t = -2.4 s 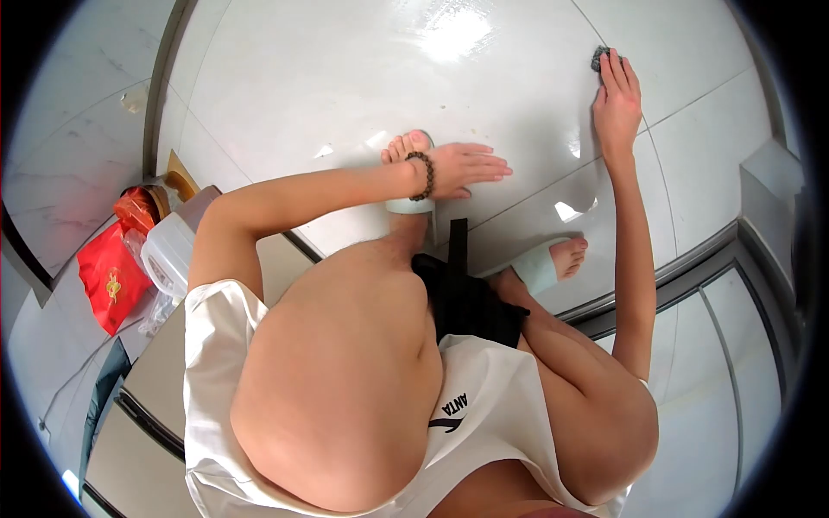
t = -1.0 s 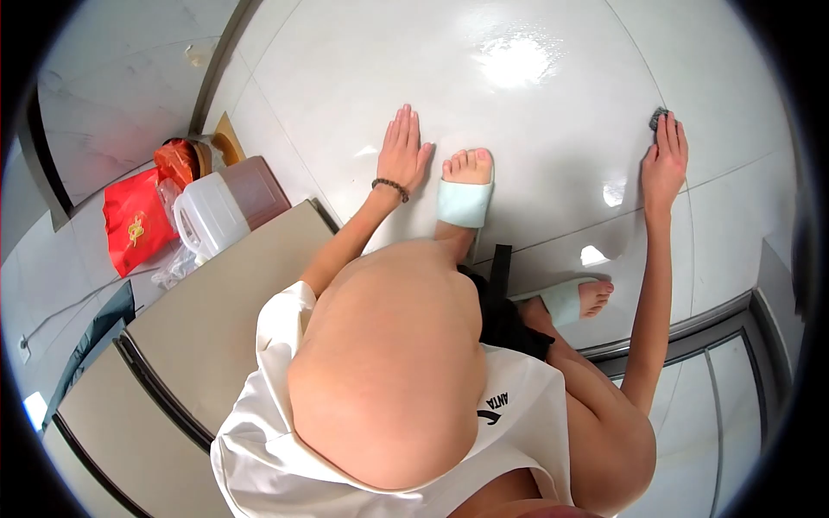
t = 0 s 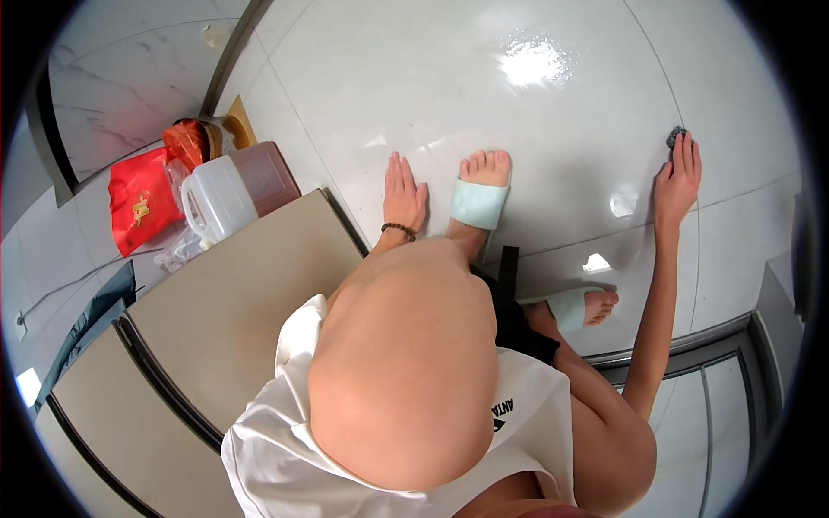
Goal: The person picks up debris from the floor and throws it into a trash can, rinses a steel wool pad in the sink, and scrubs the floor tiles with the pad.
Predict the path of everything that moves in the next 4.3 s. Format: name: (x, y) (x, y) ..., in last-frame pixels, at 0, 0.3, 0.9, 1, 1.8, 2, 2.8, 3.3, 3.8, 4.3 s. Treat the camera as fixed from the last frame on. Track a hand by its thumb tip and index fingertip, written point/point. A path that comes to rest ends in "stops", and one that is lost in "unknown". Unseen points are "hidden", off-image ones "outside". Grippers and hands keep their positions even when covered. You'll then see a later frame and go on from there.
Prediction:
small debris bits: hidden hidden hidden hidden (413, 150) (412, 149) (417, 141) (421, 135) (423, 136) (428, 140)
left hand: (422, 185)/(401, 158) (389, 185)/(366, 166) (404, 154)/(378, 139) (408, 150)/(383, 134) (420, 185)/(405, 156) (424, 177)/(405, 150) (445, 160)/(426, 127) (375, 141)/(392, 126) (421, 141)/(418, 127) (421, 151)/(427, 140)

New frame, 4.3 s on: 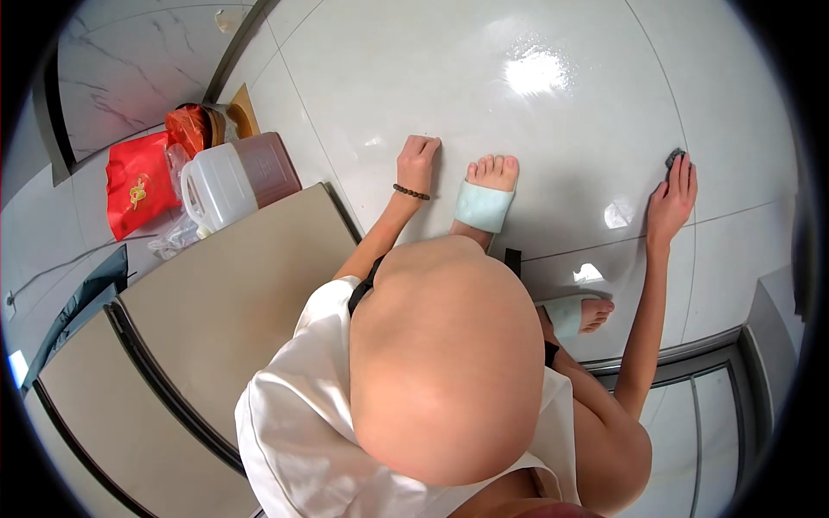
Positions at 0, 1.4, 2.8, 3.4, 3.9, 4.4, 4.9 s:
left hand: (430, 152)/(437, 141) (426, 145)/(427, 141) (431, 139)/(430, 134) (418, 130)/(420, 127) (416, 151)/(425, 143) (410, 161)/(418, 154) (408, 156)/(412, 149)

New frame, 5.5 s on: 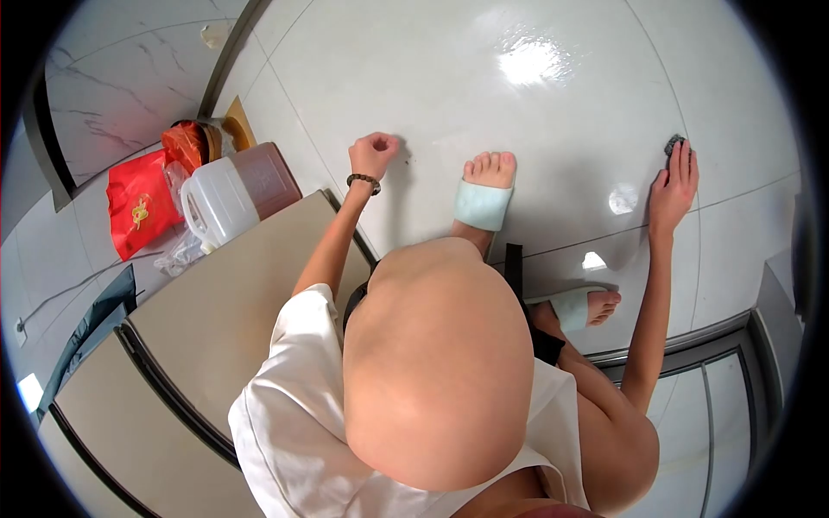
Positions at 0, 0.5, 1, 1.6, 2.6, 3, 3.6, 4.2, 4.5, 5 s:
steel wool pad: (675, 145) (675, 144) (675, 144) (675, 144) (675, 147) (684, 164) stops
small debris bits: (407, 161) (408, 161) (410, 158) hidden (396, 91) outside hidden hidden hidden hidden
left hand: (394, 142)/(392, 144) (400, 162)/(398, 161) (406, 157)/(403, 154) (414, 162)/(412, 157) (386, 92)/(394, 92) outside unknown

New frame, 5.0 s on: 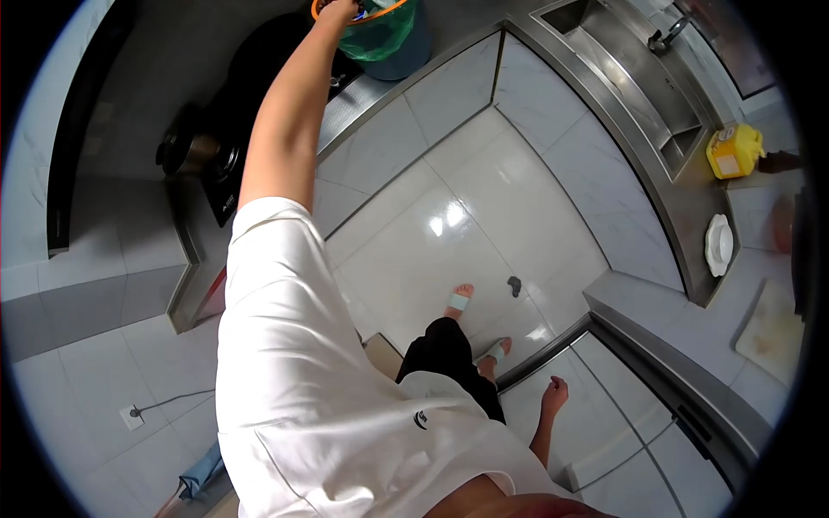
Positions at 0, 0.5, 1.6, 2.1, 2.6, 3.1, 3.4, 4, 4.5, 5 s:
steel wool pad: (514, 285) (514, 285) (514, 285) (513, 281) (569, 276) (485, 290) (531, 263) (521, 257) (472, 265) (502, 251)
left hand: outside outside (501, 321)/(492, 318) (499, 283)/(493, 280) (495, 283)/(493, 279) (482, 278)/(478, 273) (478, 279)/(472, 276) (473, 277)/(469, 276) (465, 281)/(463, 280) (464, 278)/(462, 279)
right hand: (554, 384)/(553, 378) (546, 383)/(546, 377) (530, 346)/(531, 343) (516, 294)/(517, 283) (561, 284)/(565, 276) (490, 302)/(487, 292) (526, 275)/(527, 266) (517, 270)/(517, 261) (477, 275)/(474, 267) (504, 262)/(503, 253)

